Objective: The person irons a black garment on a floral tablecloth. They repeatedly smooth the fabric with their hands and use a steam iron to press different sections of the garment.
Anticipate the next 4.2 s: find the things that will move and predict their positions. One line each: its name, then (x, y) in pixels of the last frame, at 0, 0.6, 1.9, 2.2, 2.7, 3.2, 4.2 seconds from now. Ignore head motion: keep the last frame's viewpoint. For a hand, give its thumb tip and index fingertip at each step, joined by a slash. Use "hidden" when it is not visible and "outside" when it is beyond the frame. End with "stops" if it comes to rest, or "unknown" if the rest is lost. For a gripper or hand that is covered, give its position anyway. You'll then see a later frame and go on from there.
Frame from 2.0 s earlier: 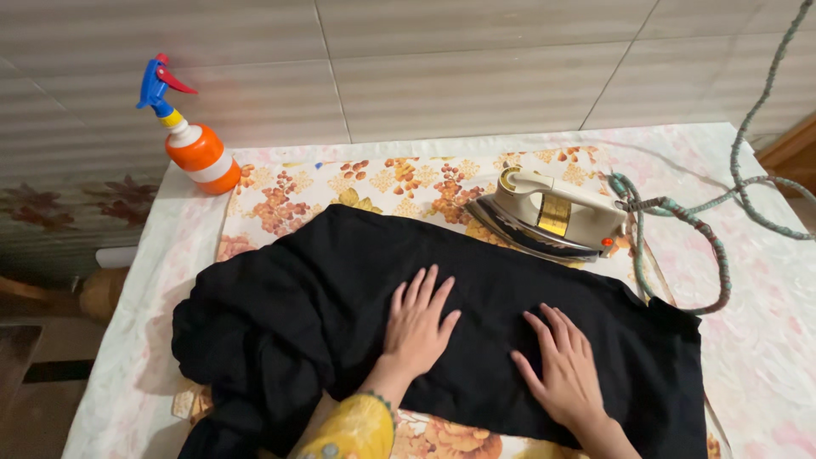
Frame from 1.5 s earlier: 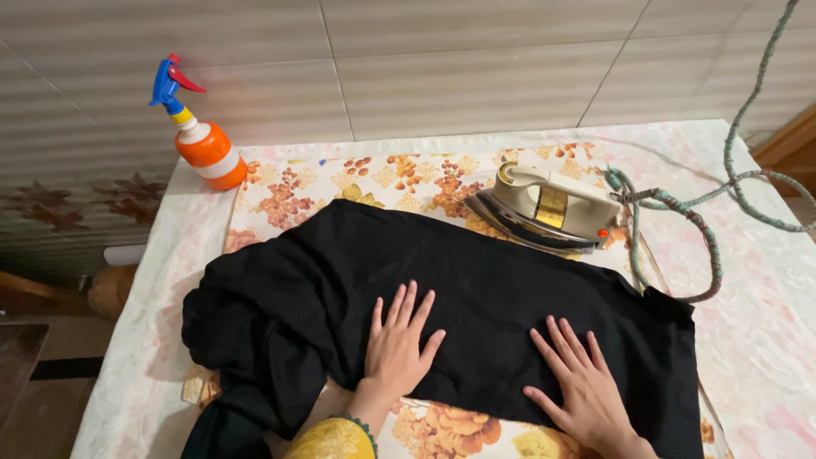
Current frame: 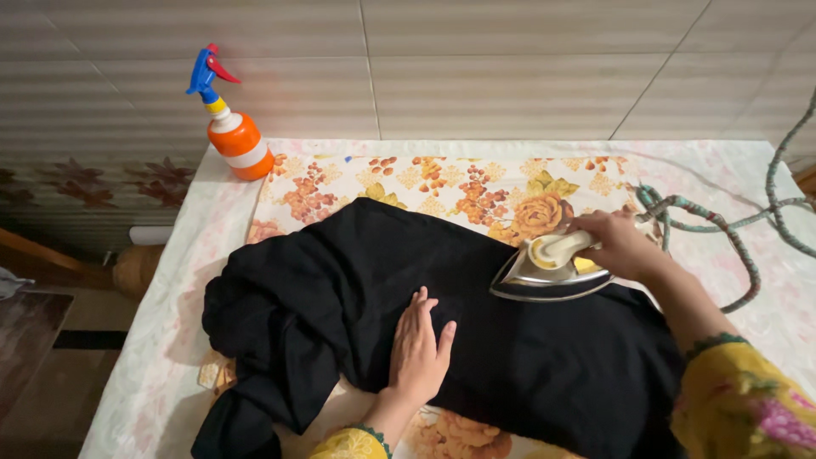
cream and gold corded iron: (561, 265) (510, 251) (506, 263) (500, 290) (497, 401) (488, 387) (509, 392)
left hand: (451, 324)/(433, 300) (448, 332)/(432, 312) (390, 363)/(391, 339) (382, 376)/(387, 355) (371, 387)/(373, 373) (364, 394)/(363, 387) (385, 373)/(378, 356)
right hand: (583, 253)/(570, 234) (511, 225)/(515, 213) (515, 236)/(514, 228) (506, 268)/(505, 262) (502, 388)/(492, 359) (490, 373)/(481, 346) (516, 366)/(511, 354)

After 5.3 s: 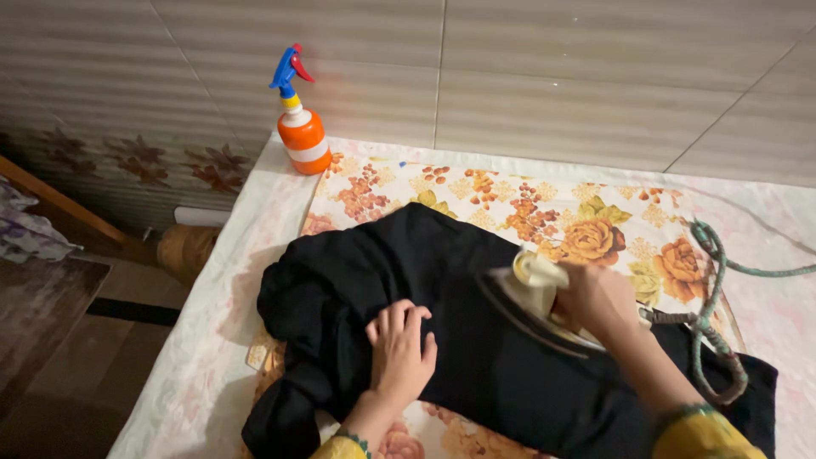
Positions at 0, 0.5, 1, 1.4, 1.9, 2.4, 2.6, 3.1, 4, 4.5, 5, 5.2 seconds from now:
cream and gold corded iron: (558, 303) (538, 348) (520, 321) (484, 253) (464, 252) (447, 338) (453, 360) (516, 350) (591, 240) (605, 227) (611, 239) (611, 239)
left hand: (431, 336)/(426, 315) (417, 264)/(407, 239) (408, 251)/(385, 228) (405, 247)/(385, 231) (398, 274)/(376, 251) (366, 276)/(343, 248) (368, 279)/(342, 250) (418, 299)/(394, 266) (481, 317)/(461, 285) (492, 391)/(471, 323) (442, 396)/(444, 384) (434, 385)/(440, 377)
right hand: (564, 288)/(563, 282) (551, 355)/(528, 325) (525, 308)/(515, 298) (486, 235)/(482, 227) (470, 224)/(467, 224) (448, 316)/(444, 312) (455, 345)/(450, 335) (534, 325)/(525, 321) (605, 213)/(601, 203) (603, 229)/(617, 185) (524, 414)/(532, 373) outside/(535, 400)

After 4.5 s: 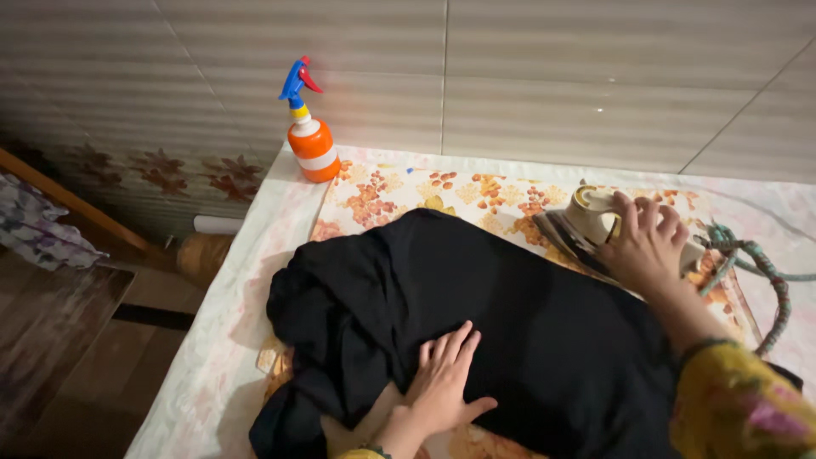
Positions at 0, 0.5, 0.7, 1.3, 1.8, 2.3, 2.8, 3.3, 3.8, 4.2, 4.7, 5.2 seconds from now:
black garment: (472, 331) (472, 331) (473, 369) (455, 363) (453, 341) (456, 358) (462, 313) (456, 316) (452, 314) (457, 313) (454, 330) (449, 351)
left hand: (496, 405)/(474, 335) (445, 409)/(447, 397) (437, 397)/(444, 389) (416, 345)/(409, 331) (403, 214)/(374, 182) (431, 233)/(412, 224) (451, 228)/(445, 201) (466, 319)/(450, 352) (455, 340)/(449, 336) (454, 333)/(440, 324) (430, 351)/(406, 336) (411, 390)/(414, 358)
right hand: (610, 241)/(623, 195) (528, 429)/(536, 387) outside/(539, 415) outside/(656, 428) (655, 410)/(641, 402) (671, 403)/(680, 391) (640, 368)/(661, 317) (626, 384)/(628, 363) (637, 418)/(646, 373) (654, 434)/(658, 383) outside/(661, 405) outside/(664, 420)

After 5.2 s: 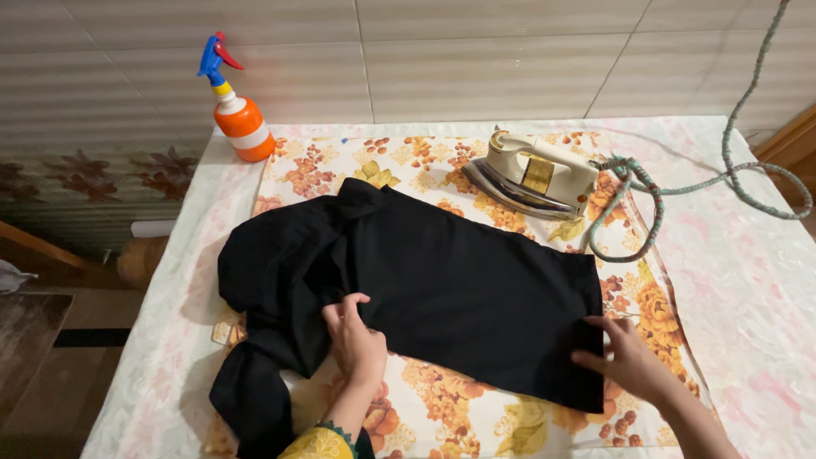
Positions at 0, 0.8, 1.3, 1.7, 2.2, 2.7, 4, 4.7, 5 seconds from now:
cream and gold corded iron: (533, 177) (533, 177) (533, 177) (533, 177) (523, 184) (524, 194) (455, 270) (460, 349) (481, 314)
left hand: (366, 330)/(365, 300) (452, 317)/(440, 293) (448, 301)/(430, 269) (450, 288)/(432, 255) (446, 283)/(428, 254) (436, 288)/(420, 262) (391, 289)/(379, 282) (384, 305)/(376, 300) (405, 321)/(390, 311)
right hand: (574, 360)/(589, 318) (555, 288)/(578, 263) (547, 391)/(538, 289) (539, 243)/(551, 199) (538, 173)/(539, 150) (543, 182)/(547, 167) (461, 256)/(470, 246) (475, 343)/(477, 329) (489, 295)/(501, 286)

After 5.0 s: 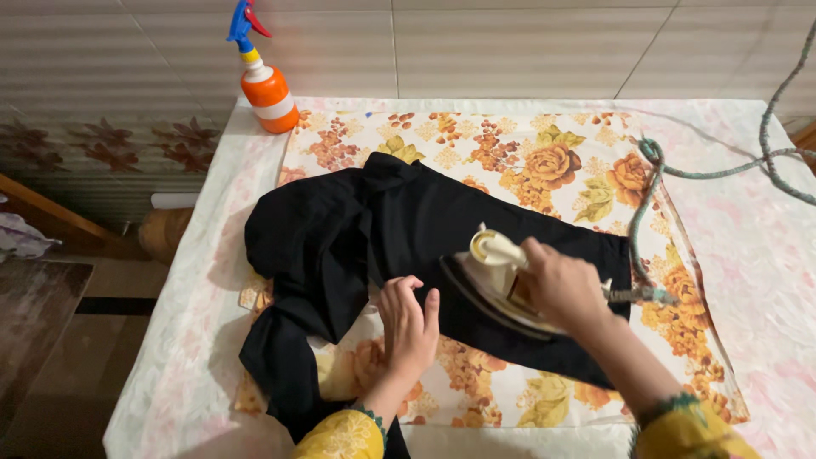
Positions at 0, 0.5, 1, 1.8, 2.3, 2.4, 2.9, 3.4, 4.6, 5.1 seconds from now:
cream and gold corded iron: (513, 287) (536, 304) (584, 349) (619, 258) (599, 316) (593, 338) (609, 288) (553, 236) (456, 285) (514, 327)
left hand: (435, 292)/(419, 282) (446, 299)/(427, 286) (467, 293)/(449, 280) (483, 289)/(465, 276) (495, 293)/(475, 279) (494, 291)/(475, 277) (495, 286)/(478, 272) (475, 272)/(458, 260) (366, 254)/(362, 251) (423, 263)/(411, 259)
right hand: (519, 270)/(531, 261) (545, 294)/(553, 279) (610, 342)/(618, 335) (636, 239)/(660, 236) (624, 313)/(639, 310) (617, 336)/(630, 331) (635, 277)/(642, 278) (572, 222)/(573, 210) (469, 275)/(469, 264) (534, 318)/(537, 312)

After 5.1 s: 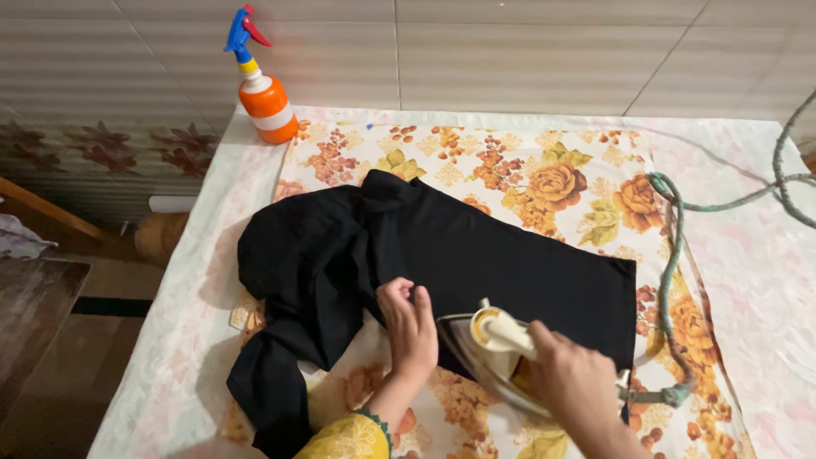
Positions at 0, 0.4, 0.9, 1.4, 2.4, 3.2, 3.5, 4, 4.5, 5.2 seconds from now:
black garment: (414, 274) (414, 274) (414, 274) (414, 274) (427, 280) (460, 277) (464, 276) (460, 276) (459, 278) (457, 287)
cream and gold corded iron: (516, 361) (558, 303) (561, 223) (571, 181) (584, 186) stops
left hand: (422, 289)/(410, 283) (460, 294)/(444, 286) (464, 280)/(448, 270) (465, 270)/(451, 261) (506, 382)/(509, 359) (559, 344)/(558, 329) (484, 333)/(491, 316) (447, 341)/(462, 326) (413, 310)/(415, 309) (429, 323)/(422, 326)
right hand: (537, 349)/(541, 343) (584, 285)/(589, 291) (581, 202)/(584, 199) (582, 164)/(586, 151) (599, 322)/(602, 287) (668, 327)/(695, 279) (643, 331)/(683, 286) (603, 396)/(582, 354) (650, 394)/(621, 362) (582, 354)/(595, 354)

